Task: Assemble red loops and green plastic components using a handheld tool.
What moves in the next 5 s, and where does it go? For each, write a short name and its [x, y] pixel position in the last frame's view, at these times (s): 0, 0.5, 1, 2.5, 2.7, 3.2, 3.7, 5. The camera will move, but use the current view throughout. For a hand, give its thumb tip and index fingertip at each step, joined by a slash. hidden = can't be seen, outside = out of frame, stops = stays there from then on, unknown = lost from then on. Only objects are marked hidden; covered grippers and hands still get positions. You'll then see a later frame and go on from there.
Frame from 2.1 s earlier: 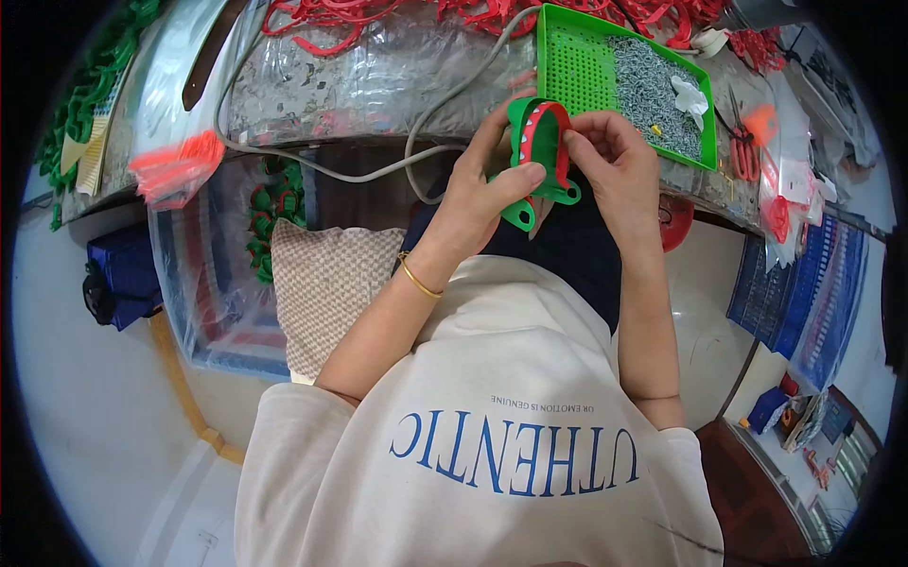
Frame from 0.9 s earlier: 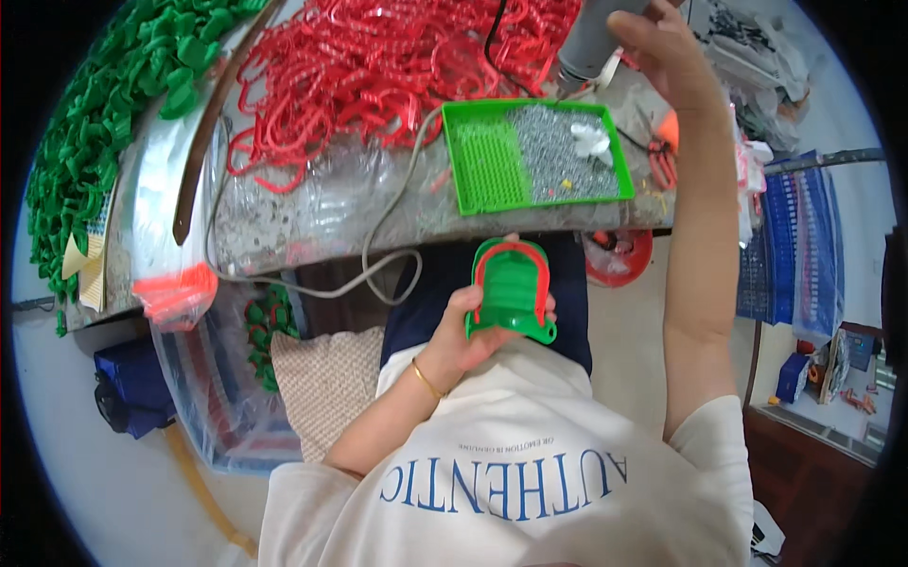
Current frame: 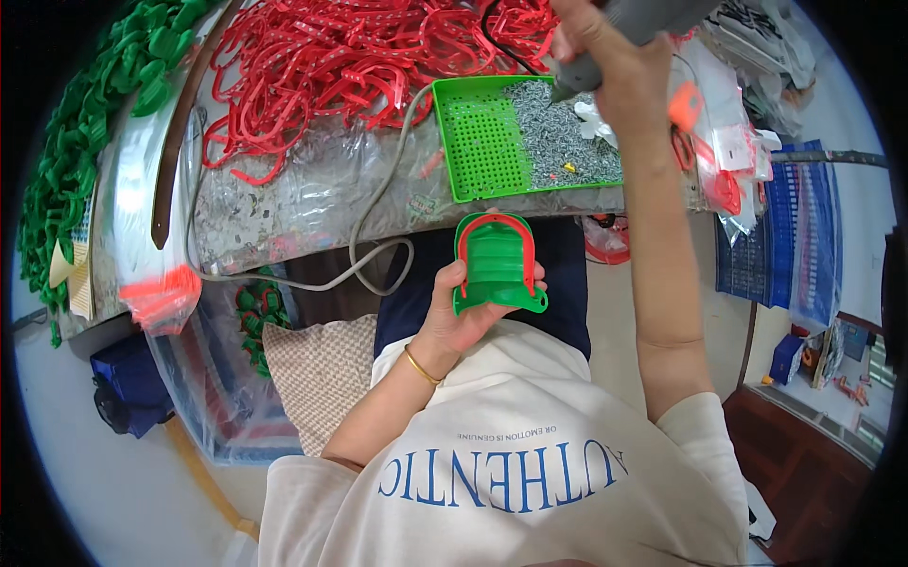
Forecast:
green plastic shell: [497, 264] [496, 263] [490, 262] hidden [486, 268] [482, 263] [474, 259] [469, 257]
red plastic loop with white dots: [497, 218] [494, 216] [491, 217] hidden [481, 219] [479, 216] [473, 211] [465, 210]
gray electric screwdriver: [631, 23] [567, 35] [568, 41] [600, 134] [599, 137] [634, 138] [560, 46] [553, 57]
right hand: outside [493, 40]/[501, 39] [498, 40]/[508, 42] [499, 134]/[513, 115] [492, 139]/[511, 123] [533, 119]/[540, 125] [519, 20]/[521, 24] [502, 42]/[512, 30]

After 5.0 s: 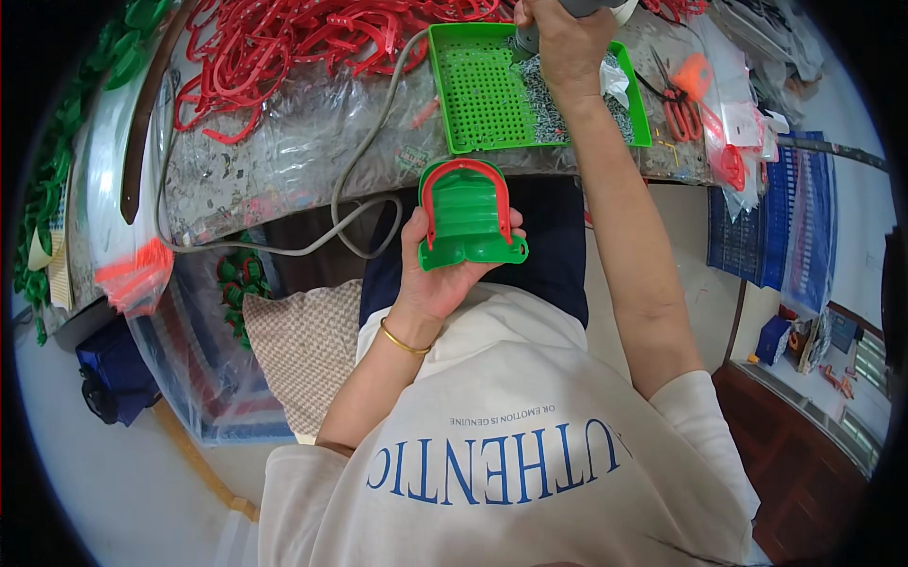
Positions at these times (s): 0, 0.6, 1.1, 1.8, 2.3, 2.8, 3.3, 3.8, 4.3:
green plastic shell: [467, 214] [467, 215] [468, 214] [471, 216] [471, 215] [468, 216] [459, 217] [434, 156] [442, 155]
red plastic loop with white dots: [464, 163] [463, 164] [461, 163] [465, 164] [465, 161] [460, 161] [453, 162] [419, 91] [431, 92]
gray electric screwdriver: [567, 9] [571, 11] [659, 126] [654, 166] [652, 168] [643, 174] [702, 107] [636, 42] [610, 29]
left hand: [405, 200]/[488, 184] [412, 201]/[489, 184] [415, 201]/[489, 184] [418, 202]/[482, 180] [416, 202]/[476, 179] [413, 205]/[476, 181] [400, 203]/[480, 176] [366, 144]/[449, 100] [375, 138]/[452, 99]
right hand: outside outside [562, 84]/[569, 75] [560, 149]/[570, 128] [557, 147]/[564, 133] [557, 150]/[565, 139] [611, 65]/[611, 51] outside outside

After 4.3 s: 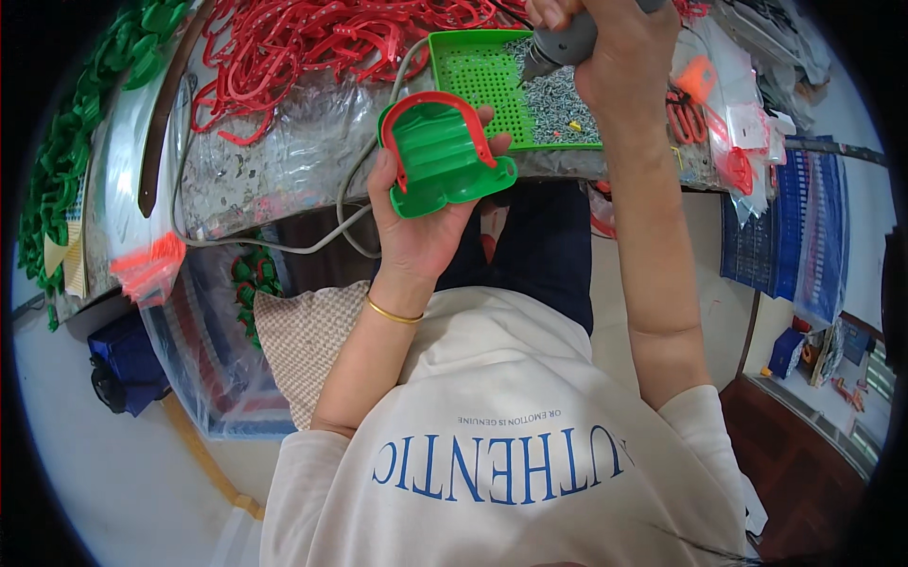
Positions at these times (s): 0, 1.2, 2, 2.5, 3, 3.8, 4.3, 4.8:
green plastic shell: [440, 156] [431, 176] [445, 183] [448, 186] [452, 185] [439, 185] stops
red plastic loop with white dots: [428, 96] [420, 120] [433, 127] [435, 129] [440, 129] [432, 128] stops
gray electric screwdriver: [585, 26] [562, 3] [622, 70] [615, 94] [607, 117] outside outside [585, 8]
left hand: [375, 140]/[450, 103] [368, 169]/[439, 124] [389, 173]/[449, 133] [389, 179]/[440, 131] [392, 177]/[444, 135] [380, 167]/[444, 126] [366, 166]/[438, 129] [365, 165]/[442, 126]
right hand: outside outside [519, 39]/[520, 36] [515, 70]/[517, 69] [571, 123]/[554, 91] outside outside/[527, 0] outside

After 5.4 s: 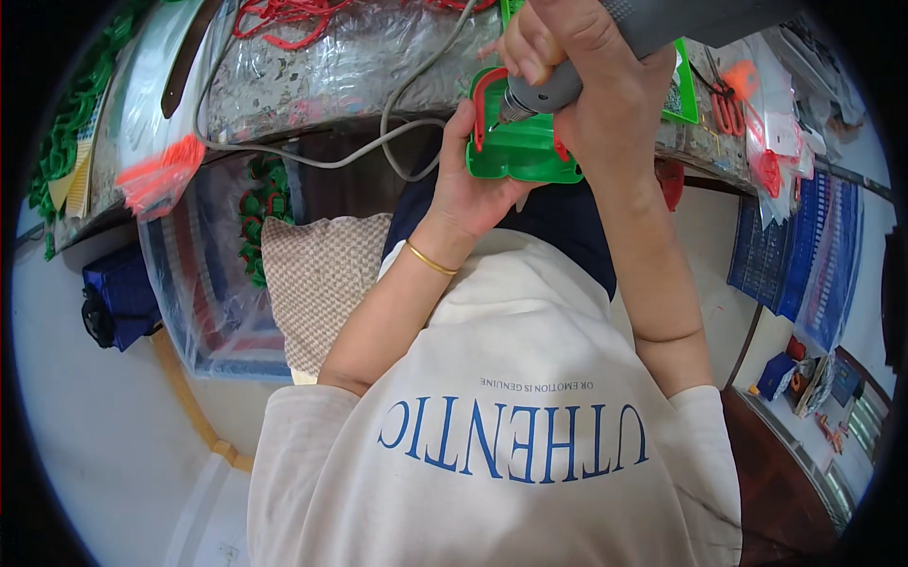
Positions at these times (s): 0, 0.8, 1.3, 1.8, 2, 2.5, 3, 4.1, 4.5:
green plastic shell: [519, 140] [523, 152] [482, 165] hidden hidden hidden hidden hidden hidden
red plastic loop with white dots: [497, 74] [493, 90] [490, 99] hidden hidden hidden hidden hidden hidden
gray electric screwdriver: [645, 20] [652, 50] [724, 44] hidden hidden hidden hidden hidden hidden
left hand: [454, 96]/[527, 94] [452, 101]/[533, 103] [473, 104]/[495, 99] [218, 270]/[223, 265] [172, 220]/[154, 217] [280, 55]/[268, 34] [265, 34]/[263, 27] [258, 65]/[257, 50] [261, 59]/[260, 48]
right hand: outside [533, 10]/[550, 25] unknown

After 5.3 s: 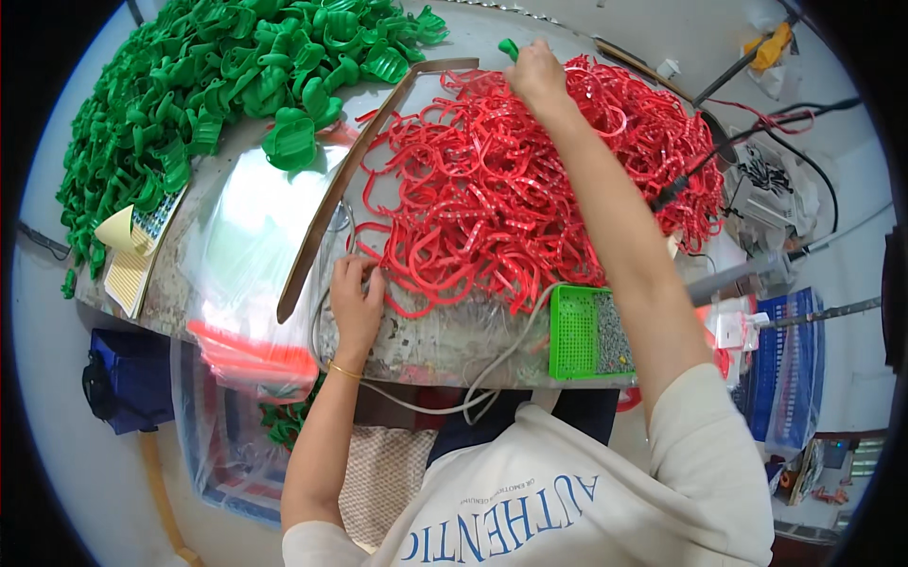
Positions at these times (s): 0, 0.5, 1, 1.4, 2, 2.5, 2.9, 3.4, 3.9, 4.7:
green plastic shell: [511, 51] [475, 220] stops
green plastic shell: hidden [539, 70] [541, 66] [542, 65] [515, 34] [470, 137] [528, 120] [545, 230] [534, 413] [532, 410]
green plastic shell: hidden hidden hidden hidden hidden [474, 169] [475, 193] stops
left hand: [374, 272]/[372, 265] [372, 274]/[369, 268] [372, 291]/[370, 281] [374, 296]/[369, 284] [374, 272]/[370, 269] [371, 267]/[367, 262] [364, 256]/[360, 246] [389, 295]/[390, 278] [464, 365]/[530, 361] [468, 374]/[512, 358]
right hand: [512, 71]/[521, 58] [455, 140]/[488, 133] [527, 68]/[534, 56] [533, 85]/[537, 83] [510, 56]/[504, 45] [472, 185]/[468, 161] [551, 149]/[553, 130] [583, 241]/[568, 213] [558, 414]/[551, 415] [519, 185]/[520, 187]

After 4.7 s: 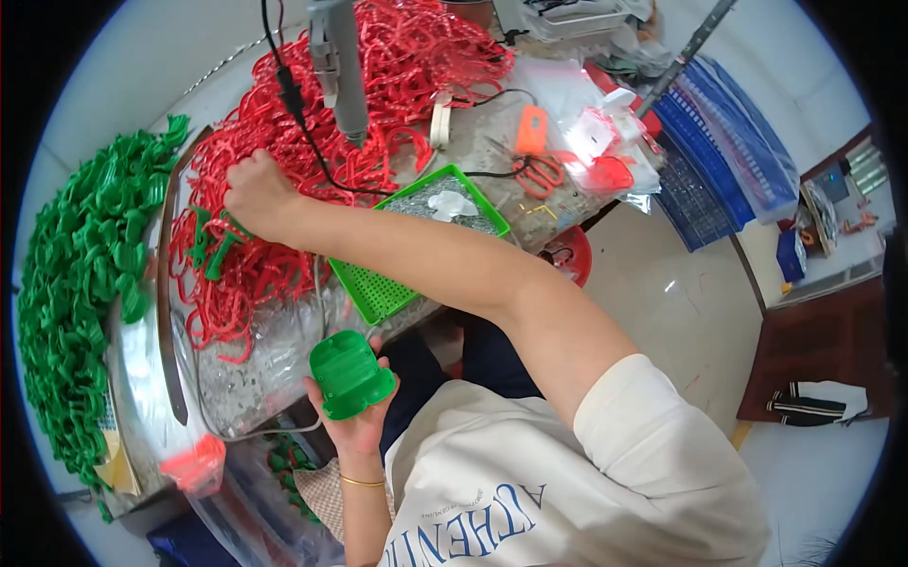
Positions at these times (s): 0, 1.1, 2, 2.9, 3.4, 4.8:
green plastic shell: [350, 374] [382, 351] [395, 335] [410, 343] [412, 344] [414, 369]
red plastic loop with white dots: hidden [352, 306] [395, 286] [393, 299] [398, 302] [397, 335]
left hand: [302, 375]/[339, 334] [318, 352]/[375, 307] [366, 357]/[369, 302] [408, 361]/[376, 302] [421, 358]/[378, 303] [383, 383]/[421, 334]
right hand: [243, 198]/[249, 198] [348, 327]/[332, 322] [423, 298]/[415, 290] [424, 304]/[423, 299] [428, 306]/[426, 302] [408, 260]/[409, 253]

